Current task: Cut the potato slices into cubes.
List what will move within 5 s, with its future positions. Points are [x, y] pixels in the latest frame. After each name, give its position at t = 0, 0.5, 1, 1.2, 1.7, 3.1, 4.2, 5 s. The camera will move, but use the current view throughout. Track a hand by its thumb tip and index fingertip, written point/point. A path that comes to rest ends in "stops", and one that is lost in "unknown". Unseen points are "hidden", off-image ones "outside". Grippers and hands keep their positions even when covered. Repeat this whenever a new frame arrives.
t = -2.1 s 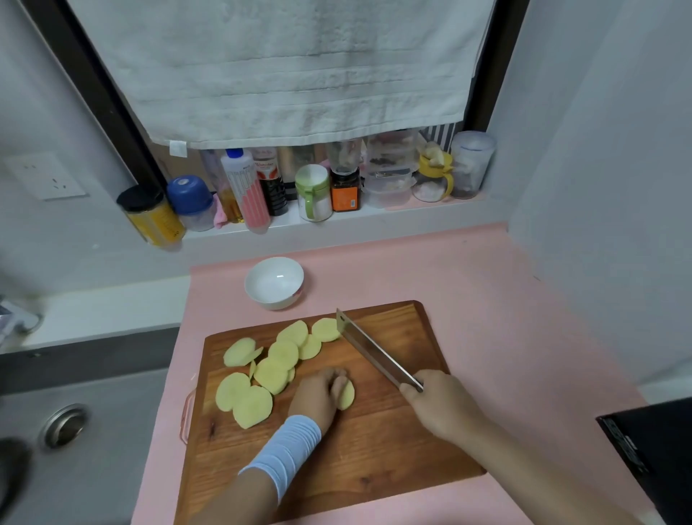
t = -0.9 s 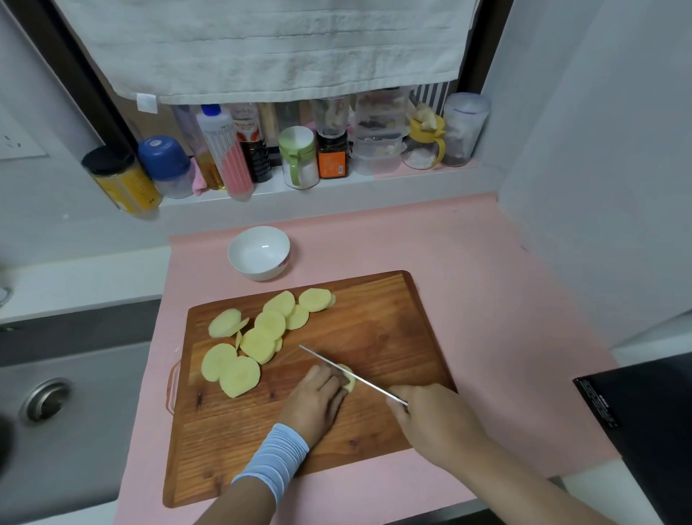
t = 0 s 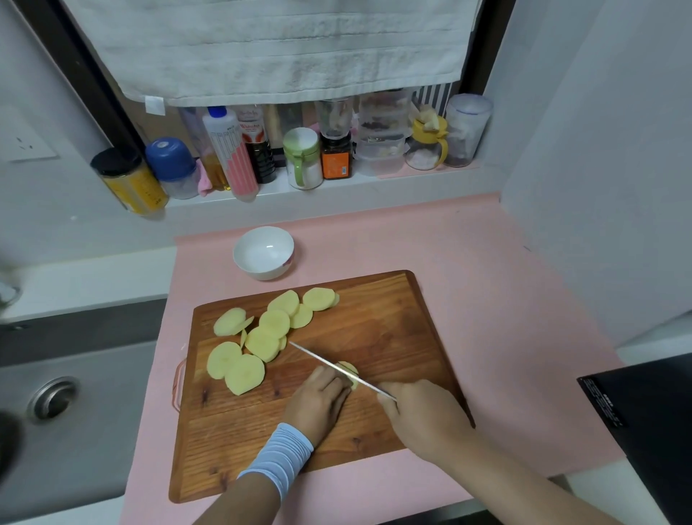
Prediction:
steel cleaver: [348, 372] [352, 369] [347, 365] [345, 374] [348, 371] [364, 354] [350, 359] [343, 352]
left hand: [350, 383]/[351, 381] [349, 383]/[349, 384] [349, 384]/[347, 387] [348, 385]/[348, 387] [348, 384]/[348, 387] [323, 382]/[324, 372] [345, 379]/[344, 384] [340, 384]/[340, 386]
right hand: [379, 392]/[382, 399] [383, 391]/[398, 413] [375, 387]/[388, 405] [375, 393]/[381, 409] [375, 396]/[391, 417] [390, 374]/[405, 400] [374, 387]/[375, 399] [365, 378]/[364, 391]

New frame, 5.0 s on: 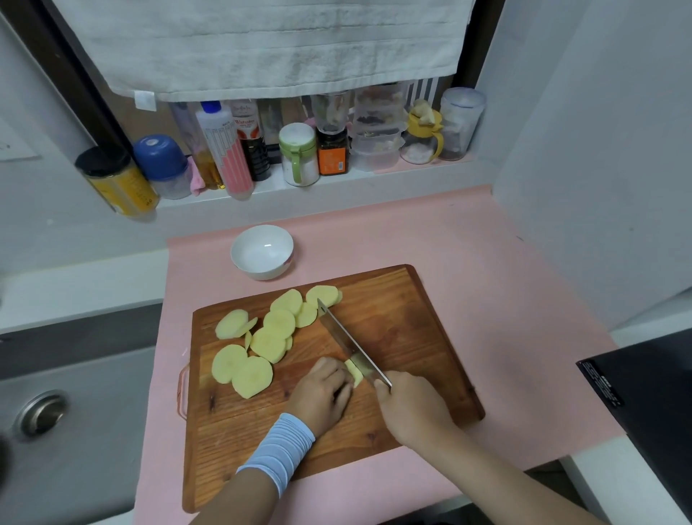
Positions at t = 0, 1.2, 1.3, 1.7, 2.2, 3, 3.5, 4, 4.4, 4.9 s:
steel cleaver: [355, 349] [348, 356] [348, 367] [340, 361] [359, 343] [359, 391] [393, 319] [389, 285] [363, 301] [367, 321]
round potato slice: [354, 372] [352, 371] [354, 365] [352, 363] [380, 321] stops
large oval potato slice: [322, 296] [322, 296] [322, 296] [322, 296] [322, 296] [322, 296] [322, 296] [329, 294] [335, 312] [343, 374]
left hand: [351, 381]/[351, 383] [347, 383]/[348, 384] [346, 383]/[347, 385] [346, 384]/[346, 385] [297, 351]/[304, 349] [288, 325]/[306, 326] [307, 326]/[315, 324] [331, 307]/[326, 278] [332, 312]/[325, 318] [352, 396]/[343, 349]
right hand: [379, 374]/[377, 387] [375, 382]/[372, 398] [375, 390]/[372, 408] [365, 388]/[363, 401] [387, 365]/[395, 395] [395, 394]/[420, 403] [420, 336]/[435, 356] [414, 306]/[419, 327] [398, 324]/[392, 313] [401, 334]/[391, 333]

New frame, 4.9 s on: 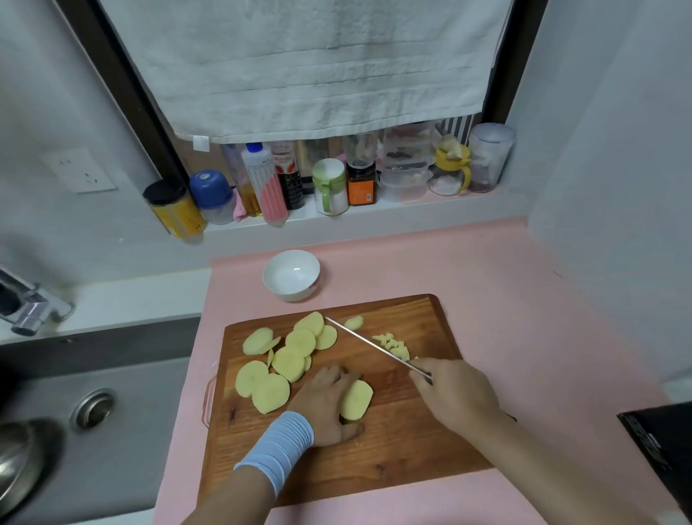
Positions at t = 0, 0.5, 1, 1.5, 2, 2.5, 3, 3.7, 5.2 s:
steel cleaver: [381, 349] [388, 383] [367, 385] [368, 408] [370, 399] [363, 394] [367, 409] [359, 401] [359, 413]
large oval potato slice: [356, 399] [370, 411] [367, 411] [366, 410] [369, 415] [368, 411] [366, 410] stops
left hand: [362, 423]/[358, 375] [374, 442]/[355, 405] [369, 431]/[362, 424] [365, 431]/[364, 422] [366, 432]/[366, 420] [366, 430]/[364, 424] [365, 430]/[363, 424] [366, 428]/[364, 427] [363, 429]/[360, 430]
right hand: [413, 365]/[405, 362] [416, 410]/[419, 431] [395, 407]/[407, 435] [404, 423]/[403, 426] [403, 420]/[409, 443] [394, 415]/[403, 437] [401, 428]/[404, 446] [392, 419]/[398, 435] [391, 438]/[402, 462]

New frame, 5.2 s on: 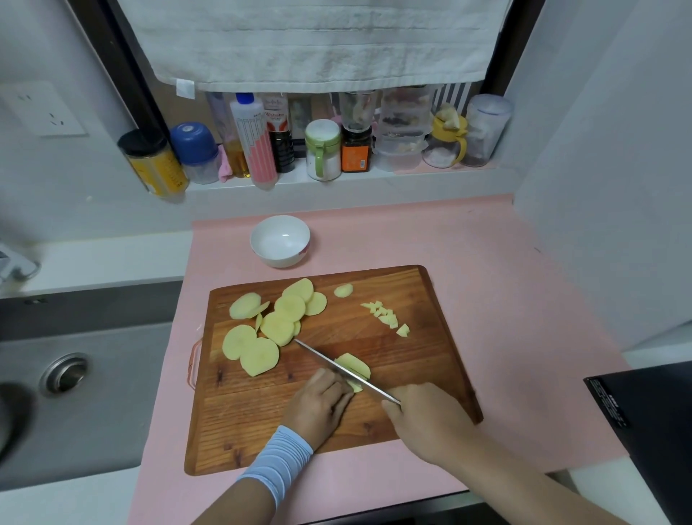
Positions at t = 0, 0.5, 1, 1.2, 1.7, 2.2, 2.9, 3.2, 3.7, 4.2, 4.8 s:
steel cleaver: [351, 373] [340, 366] [351, 357] [369, 334] [377, 326] [366, 340] [361, 343] [362, 345] [356, 338] [358, 351] [346, 346]
large oval potato slice: [353, 370] [353, 369] [356, 387] [355, 376] [356, 361] stops
left hand: [352, 390]/[350, 391] [351, 390]/[350, 391] [351, 385]/[349, 390] [349, 393]/[357, 364] [374, 375]/[351, 343] [356, 378]/[354, 376] stops
right hand: [383, 396]/[392, 418] [371, 390]/[380, 406] [377, 380]/[401, 402] [393, 351]/[400, 373] [398, 350]/[407, 373] [388, 364]/[395, 389] [384, 364]/[383, 376] [384, 369]/[384, 385] [378, 364]/[378, 379] [383, 372]/[383, 381] [371, 375]/[368, 387]

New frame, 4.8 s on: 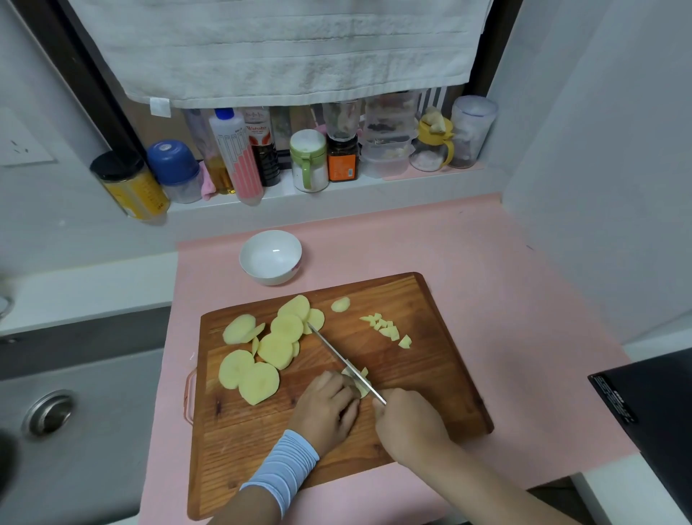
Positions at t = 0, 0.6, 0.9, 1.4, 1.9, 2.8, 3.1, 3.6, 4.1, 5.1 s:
steel cleaver: [349, 366] [359, 376] [356, 374] [350, 369] [349, 382] [344, 367] [345, 371] [351, 396] [364, 389] [403, 320]
large oval potato slice: [359, 381] [361, 385] [361, 384] [352, 384] [356, 383] [352, 393] [351, 385] [353, 367] [353, 381] [376, 320]
left hand: [358, 398]/[356, 397] [357, 397]/[356, 399] [357, 398]/[357, 398] [350, 400]/[350, 400] [350, 399]/[350, 402] [354, 398]/[350, 396] [252, 332]/[262, 329] [349, 358]/[351, 355] [272, 345]/[291, 340] [343, 340]/[349, 314]
right hand: [378, 395]/[375, 407] [387, 401]/[389, 416] [382, 404]/[383, 417] [375, 397]/[377, 413] [376, 407]/[377, 420] [366, 389]/[377, 416] [383, 380]/[376, 372] [389, 401]/[368, 375] [402, 388]/[394, 381] [428, 339]/[429, 363]

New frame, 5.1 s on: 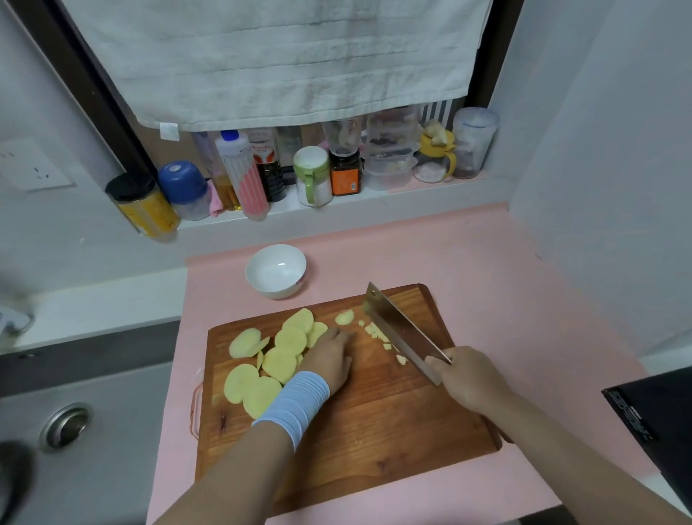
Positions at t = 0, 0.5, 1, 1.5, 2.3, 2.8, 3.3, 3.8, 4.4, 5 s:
steel cleaver: [405, 333] [412, 308] [380, 312] [373, 361] [371, 394] [374, 384] [388, 365] [373, 381] [370, 384] [365, 379]
small potato slice: [345, 317] [352, 327] [359, 338] [359, 392] [362, 399] [358, 398] [364, 388] stops
left hand: [347, 354]/[353, 327] [353, 314]/[364, 301] [358, 336]/[361, 327] [350, 404]/[357, 398] [356, 397]/[356, 401] [351, 401]/[354, 396] [364, 393]/[361, 383] [359, 394]/[361, 395] stops
right hand: [430, 352]/[433, 377] [435, 328]/[443, 352] [418, 340]/[415, 329] [404, 378]/[415, 400] [399, 411]/[408, 433] [402, 406]/[425, 435] [414, 384]/[426, 419] [400, 400]/[404, 421] [399, 406]/[403, 424] [393, 401]/[393, 409]

